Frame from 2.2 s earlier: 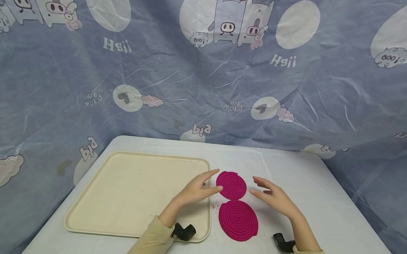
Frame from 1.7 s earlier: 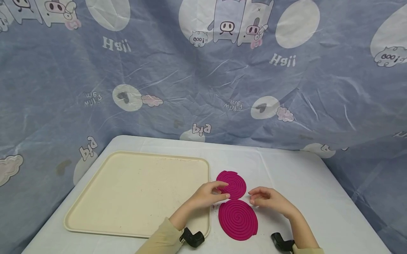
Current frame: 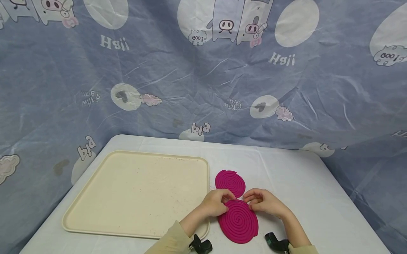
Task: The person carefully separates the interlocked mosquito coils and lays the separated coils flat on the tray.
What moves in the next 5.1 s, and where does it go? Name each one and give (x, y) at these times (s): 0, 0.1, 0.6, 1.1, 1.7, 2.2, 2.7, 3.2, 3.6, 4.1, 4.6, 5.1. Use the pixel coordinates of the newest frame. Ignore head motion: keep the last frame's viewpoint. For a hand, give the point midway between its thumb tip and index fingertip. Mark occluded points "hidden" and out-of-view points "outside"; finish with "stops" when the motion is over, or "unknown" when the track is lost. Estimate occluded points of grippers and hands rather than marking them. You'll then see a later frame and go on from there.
magenta spiral mosquito coil: (238, 221) (238, 221) (239, 219) (222, 192) (210, 171) (210, 168) (213, 167) (213, 168) (214, 168) (215, 173) (215, 175) (216, 176)
magenta spiral mosquito coil: (238, 221) (238, 221) (239, 219) (222, 192) (210, 171) (211, 168) (214, 167) (214, 168) (215, 168) (216, 173) (216, 175) (217, 176)
left hand: (235, 205) (236, 205) (238, 198) (221, 174) (204, 163) (206, 163) (215, 164) (216, 166) (217, 167) (217, 171) stops
right hand: (251, 203) (251, 202) (253, 200) (239, 179) (230, 164) (227, 161) (222, 165) (220, 166) (221, 166) (221, 169) stops

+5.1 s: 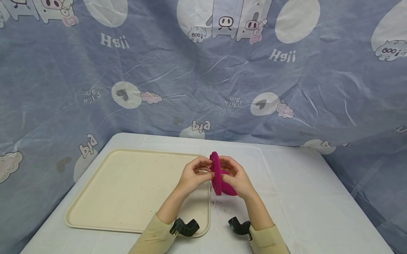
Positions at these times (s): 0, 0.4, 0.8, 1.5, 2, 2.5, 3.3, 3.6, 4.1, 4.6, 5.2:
magenta spiral mosquito coil: (216, 173) (216, 174) (217, 174) (214, 168) (214, 168) (215, 169) (212, 169) (211, 169) (213, 171) (210, 171) (207, 171)

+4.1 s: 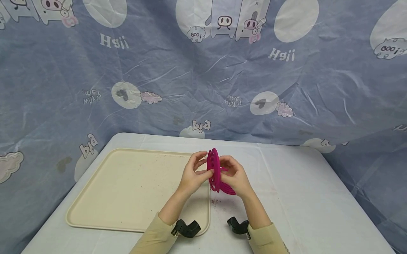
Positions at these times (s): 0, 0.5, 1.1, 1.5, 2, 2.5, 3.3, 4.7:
magenta spiral mosquito coil: (212, 170) (209, 170) (207, 170) (206, 170) (203, 170) (201, 179) stops
magenta spiral mosquito coil: (216, 170) (218, 171) (217, 171) (216, 170) (222, 169) (222, 179) stops
left hand: (214, 161) (214, 164) (212, 164) (211, 165) (206, 161) (202, 170) stops
right hand: (221, 167) (222, 164) (221, 164) (221, 164) (228, 163) (233, 171) (233, 167) (232, 170)

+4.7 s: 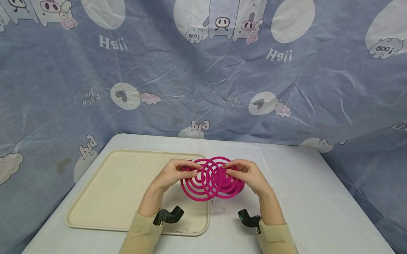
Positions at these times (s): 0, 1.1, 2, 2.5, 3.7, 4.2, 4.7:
magenta spiral mosquito coil: (200, 179) (203, 160) (203, 171) (203, 163) (200, 166) (201, 166) (200, 175)
magenta spiral mosquito coil: (221, 177) (225, 158) (226, 169) (226, 161) (224, 164) (226, 164) (226, 172)
left hand: (203, 171) (200, 154) (207, 164) (204, 156) (202, 155) (205, 159) (207, 164)
right hand: (231, 170) (237, 154) (235, 158) (238, 153) (234, 159) (234, 161) (231, 165)

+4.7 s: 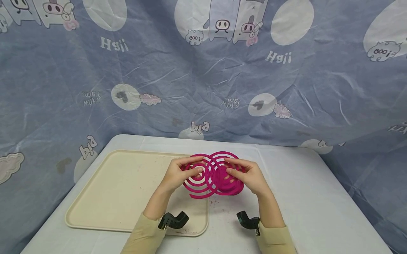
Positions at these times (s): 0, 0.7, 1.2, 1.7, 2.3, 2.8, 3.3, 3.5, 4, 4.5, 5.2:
magenta spiral mosquito coil: (200, 175) (198, 164) (196, 179) (197, 166) (198, 163) (200, 173) (198, 174) (201, 168) (203, 161) (201, 178) (199, 163)
magenta spiral mosquito coil: (225, 172) (223, 162) (224, 178) (224, 166) (226, 162) (225, 172) (225, 172) (224, 166) (225, 159) (223, 183) (222, 169)
left hand: (207, 164) (200, 152) (204, 171) (202, 159) (202, 157) (206, 165) (206, 165) (206, 160) (203, 153) (209, 167) (202, 153)
right hand: (231, 166) (233, 156) (228, 171) (230, 160) (232, 158) (228, 167) (230, 166) (231, 161) (234, 155) (227, 169) (232, 156)

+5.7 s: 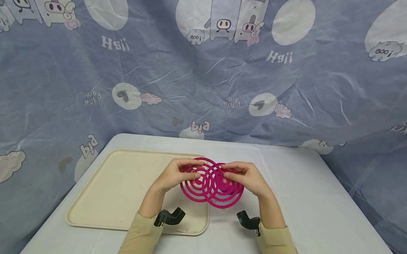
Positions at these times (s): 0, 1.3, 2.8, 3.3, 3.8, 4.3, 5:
magenta spiral mosquito coil: (200, 179) (193, 166) (165, 160) (161, 165) (162, 169) (162, 170) (161, 173)
magenta spiral mosquito coil: (224, 185) (226, 173) (205, 173) (192, 171) (192, 171) (194, 166) (191, 173)
left hand: (207, 170) (191, 151) (159, 151) (156, 155) (158, 160) stops
right hand: (228, 172) (241, 161) (222, 161) (211, 168) (210, 169) (210, 169) (213, 170)

